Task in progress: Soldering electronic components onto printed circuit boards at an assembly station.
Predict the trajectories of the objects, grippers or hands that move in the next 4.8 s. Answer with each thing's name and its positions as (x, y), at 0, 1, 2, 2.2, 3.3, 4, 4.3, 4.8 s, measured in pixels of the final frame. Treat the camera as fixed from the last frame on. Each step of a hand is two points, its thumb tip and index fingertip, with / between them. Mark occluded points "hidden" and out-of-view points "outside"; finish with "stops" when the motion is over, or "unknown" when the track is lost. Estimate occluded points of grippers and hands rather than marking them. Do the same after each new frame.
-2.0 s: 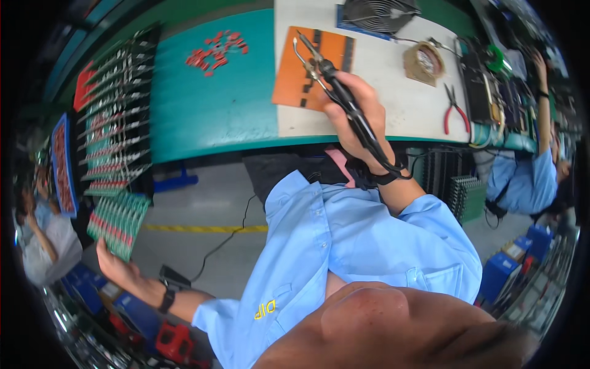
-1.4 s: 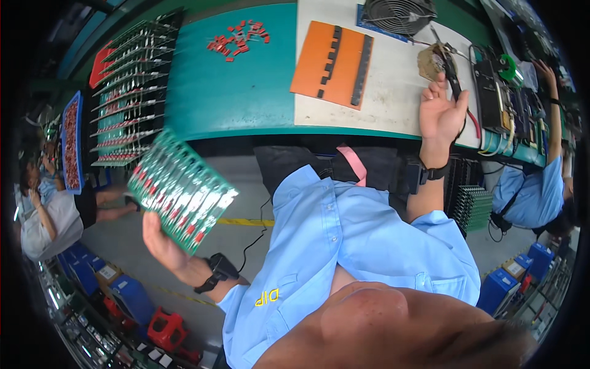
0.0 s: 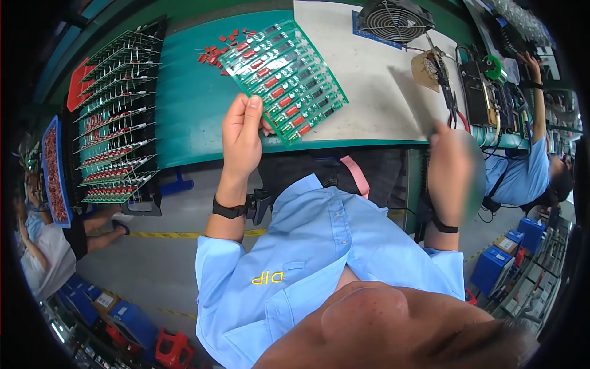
green circuit board panel: (284, 81) (325, 104) (343, 88) (342, 85) (369, 97) (356, 103) (358, 87) (370, 89)
orange backing plate with metal underside: (353, 91) (367, 92) (376, 85) (377, 84) (393, 141) (352, 148) (341, 129) (368, 125)
left hand: (255, 98)/(264, 114) (323, 110)/(320, 128) (341, 97)/(337, 113) (339, 97)/(333, 111) (340, 32)/(351, 64) (349, 106)/(343, 74) (347, 94)/(346, 61) (371, 94)/(375, 61)
right hand: (428, 138)/(435, 119) (390, 101)/(394, 75) (392, 95)/(396, 72) (392, 95)/(397, 71) (402, 118)/(410, 110) (358, 159)/(367, 134) (352, 143)/(366, 116) (457, 109)/(447, 90)

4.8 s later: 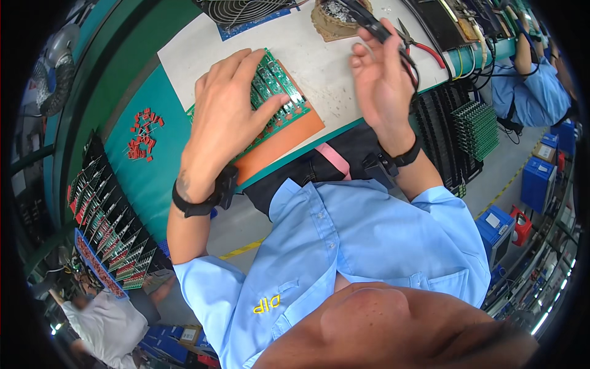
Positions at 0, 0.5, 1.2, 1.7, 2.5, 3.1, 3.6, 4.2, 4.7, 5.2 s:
black soldering iron: (371, 22) (390, 53) (358, 66) (360, 89) (356, 86) (356, 86) (383, 75) (360, 92) (346, 92) (345, 90)
right hand: (405, 45)/(382, 24) (416, 80)/(413, 52) (364, 88)/(363, 61) (355, 109)/(353, 79) (353, 110)/(351, 79) (353, 108)/(351, 77) (373, 93)/(379, 58) (362, 111)/(364, 77) (347, 114)/(338, 86) (349, 112)/(340, 83)

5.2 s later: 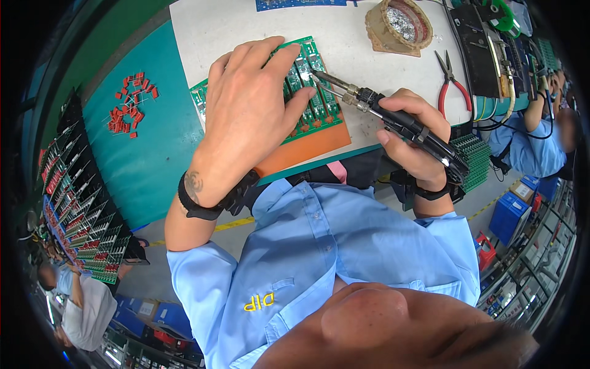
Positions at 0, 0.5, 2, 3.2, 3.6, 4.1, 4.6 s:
black soldering iron: (389, 114) (392, 113) (386, 109) (370, 110) (380, 115) (363, 114) (362, 112)
right hand: (381, 134)/(382, 102) (382, 135)/(386, 101) (373, 131)/(377, 97) (362, 135)/(361, 99) (370, 136)/(370, 104) (357, 136)/(354, 103) (353, 136)/(350, 103)

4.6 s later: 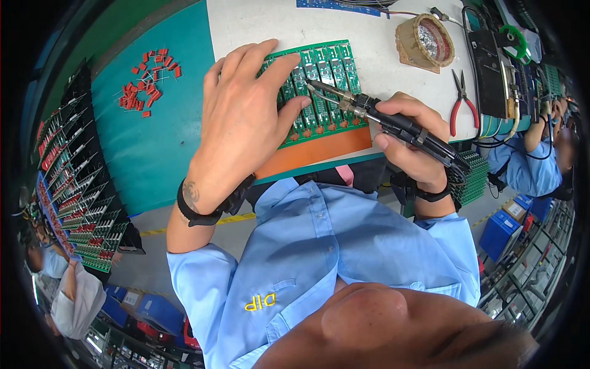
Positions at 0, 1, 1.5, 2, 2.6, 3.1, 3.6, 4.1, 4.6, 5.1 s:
black soldering iron: (387, 118) (378, 118) (377, 117) (375, 117) (370, 119) (365, 116) (364, 116) (371, 126) (355, 120) (355, 120)
left hand: (293, 99)/(293, 60) (283, 101)/(279, 60) (283, 104)/(279, 63) (284, 103)/(279, 64) (277, 103)/(269, 59) (272, 106)/(266, 66) (272, 106)/(266, 66) (272, 105)/(262, 65) (263, 109)/(255, 69) unknown

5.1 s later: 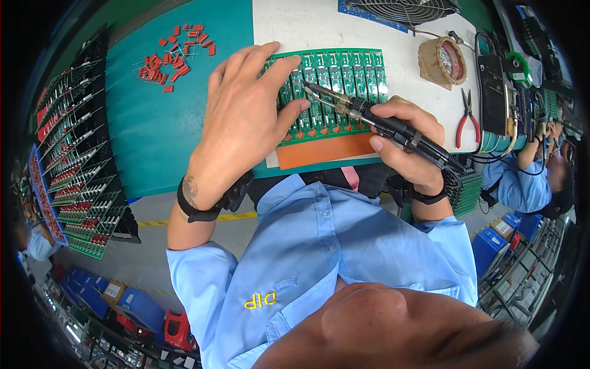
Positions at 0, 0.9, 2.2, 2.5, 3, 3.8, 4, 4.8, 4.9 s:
green circuit board panel: (322, 94) (325, 91) (363, 81) (359, 80) stops
black soldering iron: (383, 122) (413, 119) (411, 125) (403, 115) (402, 112) (428, 118) (399, 104) (390, 100) (390, 101)
orange backing plate with metal underside: (330, 148) (332, 145) (353, 132) (349, 134) (348, 135) (353, 134) (347, 133) stops
right hand: (373, 140)/(373, 108) (385, 144)/(419, 115) (399, 144)/(407, 110) (392, 132)/(399, 100) (393, 128)/(397, 98) (408, 143)/(425, 110) (378, 127)/(403, 101) (366, 123)/(389, 99) (367, 124)/(390, 99)

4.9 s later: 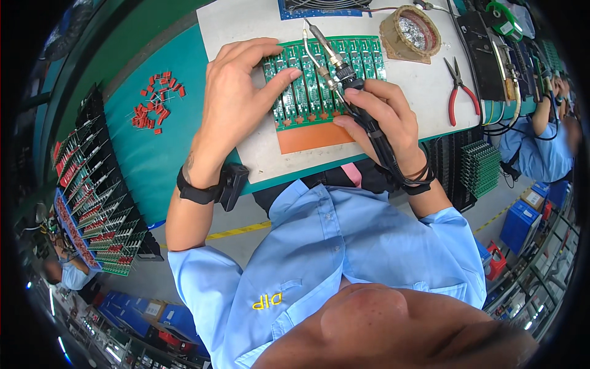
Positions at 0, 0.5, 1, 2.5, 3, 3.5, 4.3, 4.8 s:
green circuit board panel: (322, 81) (325, 80) hidden (326, 79) (327, 80) (321, 76) (334, 81) (329, 80)
black soldering iron: (355, 94) (366, 119) (361, 108) (361, 102) (452, 91) (436, 104) (446, 141) (440, 141)
orange backing plate with metal underside: (323, 136) (325, 135) hidden (326, 136) (335, 132) (304, 127) (331, 143) (327, 143)
left hand: (291, 78)/(278, 47) (271, 92)/(270, 51) unknown
right hand: (340, 123)/(349, 94) (356, 138)/(355, 103) (352, 125)/(348, 91) (352, 123)/(350, 88) (439, 103)/(461, 85) (414, 108)/(436, 83) (434, 154)/(443, 126) (430, 156)/(437, 129)

